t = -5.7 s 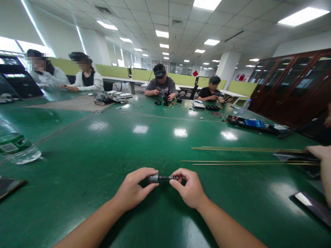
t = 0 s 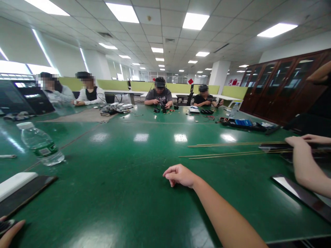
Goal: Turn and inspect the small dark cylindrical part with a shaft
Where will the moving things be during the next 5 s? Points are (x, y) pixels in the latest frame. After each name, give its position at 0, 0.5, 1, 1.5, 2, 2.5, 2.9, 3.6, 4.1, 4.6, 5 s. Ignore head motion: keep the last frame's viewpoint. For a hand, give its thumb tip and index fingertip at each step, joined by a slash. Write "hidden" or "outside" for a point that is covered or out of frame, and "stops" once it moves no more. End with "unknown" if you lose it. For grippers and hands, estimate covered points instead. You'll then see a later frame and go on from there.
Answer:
right hand: (166, 177)/(163, 177) (164, 179)/(163, 178) (162, 181)/(163, 165) (160, 180)/(159, 171) (161, 178)/(159, 173) (161, 177)/(159, 173) stops

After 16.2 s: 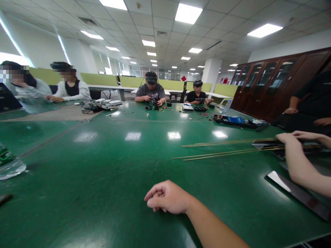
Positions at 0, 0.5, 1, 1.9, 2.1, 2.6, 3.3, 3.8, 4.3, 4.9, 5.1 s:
small dark cylindrical part with shaft: hidden hidden (99, 170) (147, 192) (147, 191) stops
right hand: (148, 206)/(145, 202) (148, 207)/(145, 203) (156, 184)/(155, 177) (152, 191)/(153, 185) (152, 195)/(151, 188) (151, 194)/(149, 192) (150, 191)/(148, 189) stops

